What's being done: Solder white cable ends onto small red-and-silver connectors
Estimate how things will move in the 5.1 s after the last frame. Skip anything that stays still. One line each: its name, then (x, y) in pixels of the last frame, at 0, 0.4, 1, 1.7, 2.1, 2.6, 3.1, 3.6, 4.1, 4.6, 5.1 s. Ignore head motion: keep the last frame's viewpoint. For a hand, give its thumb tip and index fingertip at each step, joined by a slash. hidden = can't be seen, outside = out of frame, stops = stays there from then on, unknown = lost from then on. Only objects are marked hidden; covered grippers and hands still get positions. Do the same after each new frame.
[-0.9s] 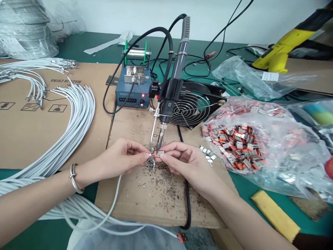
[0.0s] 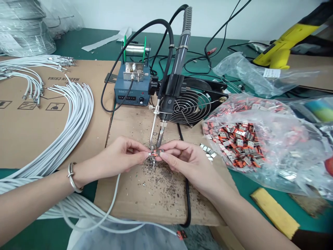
white cable: (114, 197) (114, 198) (114, 198) (114, 199) (113, 203) (114, 205) (114, 207) (115, 205) stops
red-and-silver connector: (159, 153) (159, 153) (161, 154) (159, 153) (159, 155) (157, 159) (157, 166) (159, 158) (159, 154) stops
left hand: (152, 154)/(154, 160) (152, 154)/(153, 159) (154, 154)/(155, 160) (152, 154)/(154, 160) (154, 159)/(153, 162) (151, 161)/(154, 164) (152, 162)/(154, 170) (151, 159)/(154, 165) (151, 156)/(152, 162) (151, 156)/(154, 161) (153, 156)/(156, 161)
right hand: (158, 155)/(158, 150) (158, 155)/(158, 150) (160, 155)/(159, 151) (158, 155)/(158, 151) (158, 157)/(158, 153) (160, 156)/(155, 159) (160, 164)/(153, 164) (160, 161)/(156, 157) (159, 156)/(157, 152) stops

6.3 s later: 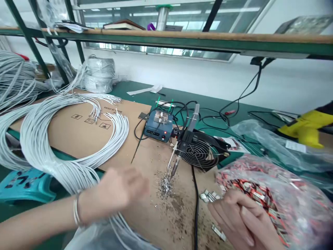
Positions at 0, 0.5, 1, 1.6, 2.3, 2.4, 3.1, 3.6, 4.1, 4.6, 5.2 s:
white cable: hidden (100, 137) outside outside outside outside outside outside outside outside outside
left hand: (144, 192)/(141, 191) (102, 137)/(108, 143) outside outside outside outside outside outside outside outside outside

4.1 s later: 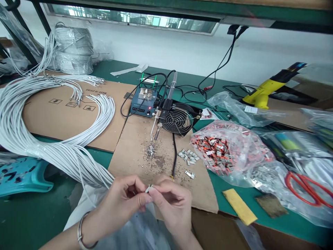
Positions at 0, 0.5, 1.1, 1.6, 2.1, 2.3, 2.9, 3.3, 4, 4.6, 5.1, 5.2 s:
white cable: (146, 192) (147, 198) (147, 204) (142, 192) (145, 192) (134, 187) (116, 183) (115, 171) (124, 162) stops
red-and-silver connector: hidden hidden hidden hidden hidden hidden hidden (190, 146) (157, 142) stops
left hand: (153, 193)/(144, 200) (148, 198)/(148, 209) (155, 207)/(155, 226) (149, 198)/(143, 201) (151, 198)/(143, 201) (141, 189)/(135, 194) (138, 166)/(133, 172) (147, 150)/(142, 152) (154, 143)/(152, 148) stops
right hand: (151, 187)/(150, 196) (150, 196)/(150, 197) (148, 206)/(153, 208) (146, 195)/(147, 194) (150, 188)/(153, 198) (185, 172)/(184, 178) (210, 149)/(210, 151) (192, 149)/(189, 148) (156, 141)/(156, 143) stops

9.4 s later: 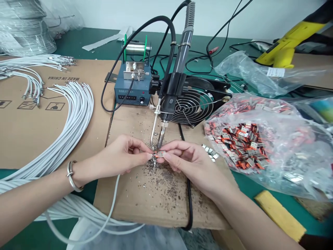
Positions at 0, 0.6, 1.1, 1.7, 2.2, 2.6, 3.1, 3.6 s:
white cable: (113, 200) (114, 201) (113, 202) (111, 208) (111, 210) (112, 208) (114, 205) (115, 205)
red-and-silver connector: (161, 153) (161, 154) (158, 156) (161, 164) (158, 169) (160, 159) (160, 155) (162, 156)
left hand: (153, 156)/(152, 161) (154, 155)/(153, 160) (154, 156)/(153, 161) (156, 163)/(152, 171) (156, 166)/(152, 175) (153, 159)/(151, 167) (154, 155)/(151, 164) (154, 156)/(152, 164)
right hand: (160, 155)/(160, 152) (161, 154)/(159, 152) (159, 156)/(158, 152) (165, 159)/(157, 162) (161, 170)/(153, 171) (158, 161)/(157, 159) (160, 157)/(158, 153) (163, 159)/(161, 153)

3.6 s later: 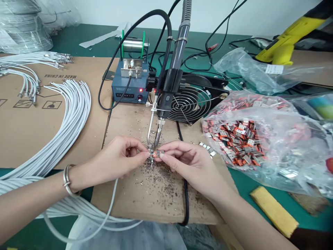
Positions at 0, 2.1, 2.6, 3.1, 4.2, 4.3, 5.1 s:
white cable: hidden (29, 145) outside outside outside outside outside
left hand: (151, 154)/(149, 162) (26, 148)/(38, 151) unknown

